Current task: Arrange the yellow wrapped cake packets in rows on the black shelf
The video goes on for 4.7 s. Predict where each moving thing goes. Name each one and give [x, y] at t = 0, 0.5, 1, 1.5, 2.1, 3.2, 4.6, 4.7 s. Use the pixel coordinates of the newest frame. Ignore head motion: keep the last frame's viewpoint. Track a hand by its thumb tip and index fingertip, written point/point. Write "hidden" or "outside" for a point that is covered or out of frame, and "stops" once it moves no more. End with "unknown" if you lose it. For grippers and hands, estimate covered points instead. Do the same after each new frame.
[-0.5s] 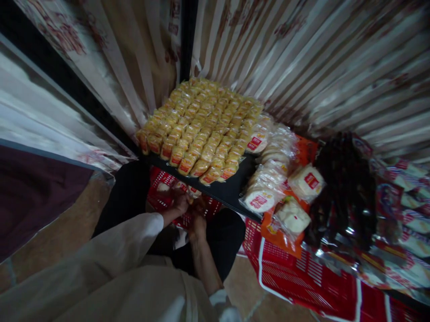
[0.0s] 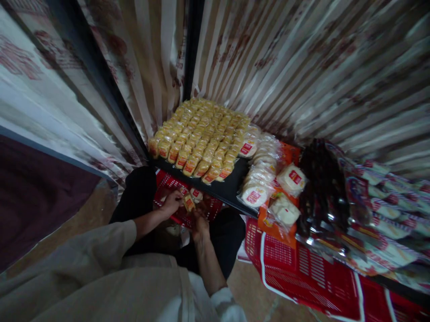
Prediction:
yellow wrapped cake packet: [189, 204] [204, 208] [218, 200] [226, 183] [222, 178] stops
left hand: [185, 202]/[182, 200] [194, 215]/[191, 213] [216, 212]/[208, 207] [210, 192]/[212, 189] [211, 188]/[212, 183] [222, 195]/[228, 187] [224, 189]/[225, 183] [224, 188]/[225, 183]
right hand: [193, 209]/[196, 209] [210, 218]/[215, 209] [226, 214]/[228, 207] [229, 189]/[229, 189] [225, 183]/[230, 176] [243, 183]/[239, 173] [249, 151]/[241, 143] [250, 152]/[241, 144]

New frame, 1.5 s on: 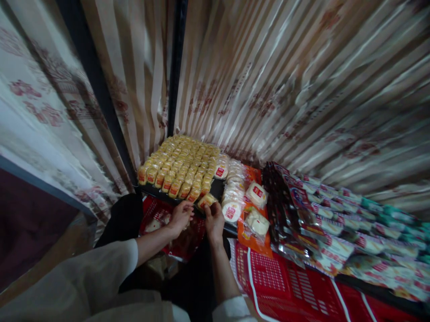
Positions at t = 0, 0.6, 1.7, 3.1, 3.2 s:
left hand: [193, 209]/[194, 206] [193, 206]/[194, 201] [202, 211]/[207, 203] [204, 204]/[205, 200] [203, 204]/[205, 200]
right hand: [207, 204]/[208, 204] [204, 199]/[209, 194] [218, 198]/[215, 191] [220, 172]/[214, 167] [221, 173]/[215, 168]

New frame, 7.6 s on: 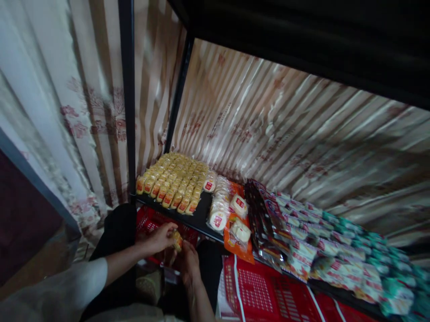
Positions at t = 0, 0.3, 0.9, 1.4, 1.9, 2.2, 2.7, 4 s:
yellow wrapped cake packet: [177, 241] [178, 236] [185, 230] [192, 224] [180, 230] [185, 226] [189, 220] [191, 208]
left hand: [175, 241]/[178, 228] [177, 234]/[182, 222] [181, 230]/[188, 225] [181, 228]/[186, 218] unknown
right hand: [182, 240]/[182, 241] [181, 240]/[180, 236] [184, 236]/[185, 228] [190, 228]/[190, 223] [179, 233]/[179, 228] [183, 231]/[183, 224] [189, 224]/[190, 219] [193, 212]/[195, 208]

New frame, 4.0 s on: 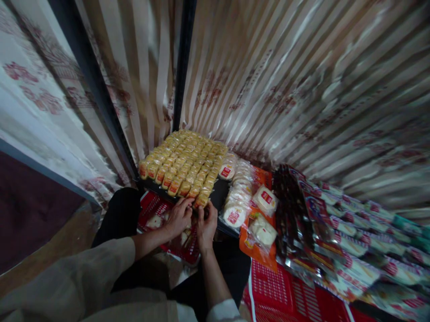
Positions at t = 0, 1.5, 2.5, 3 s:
yellow wrapped cake packet: [201, 201] [202, 195] stops
right hand: [202, 208]/[206, 201] [192, 205]/[196, 201] [204, 199]/[211, 191] [205, 201]/[209, 197]

